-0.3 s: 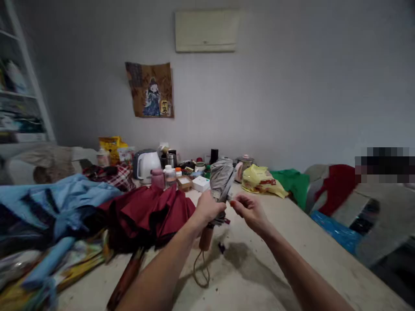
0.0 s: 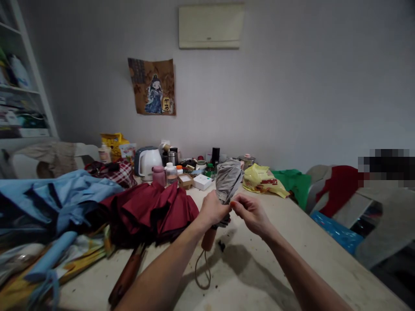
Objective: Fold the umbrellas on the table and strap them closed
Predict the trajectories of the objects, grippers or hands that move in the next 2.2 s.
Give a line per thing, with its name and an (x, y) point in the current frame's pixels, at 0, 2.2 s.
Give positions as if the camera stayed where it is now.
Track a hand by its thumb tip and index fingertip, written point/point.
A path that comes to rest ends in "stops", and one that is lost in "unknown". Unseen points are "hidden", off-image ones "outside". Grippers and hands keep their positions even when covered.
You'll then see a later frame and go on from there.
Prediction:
left hand: (235, 208)/(227, 202) (223, 231)/(225, 222)

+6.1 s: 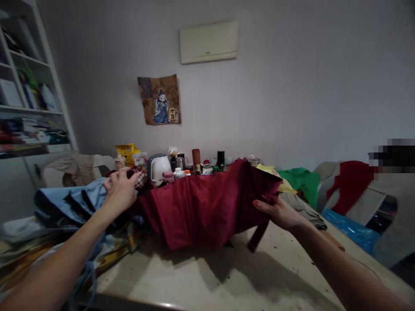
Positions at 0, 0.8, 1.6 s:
maroon umbrella: (204, 207) (179, 208) (185, 217)
left hand: (140, 184)/(145, 176) (136, 176)/(137, 172) (163, 245)/(178, 223)

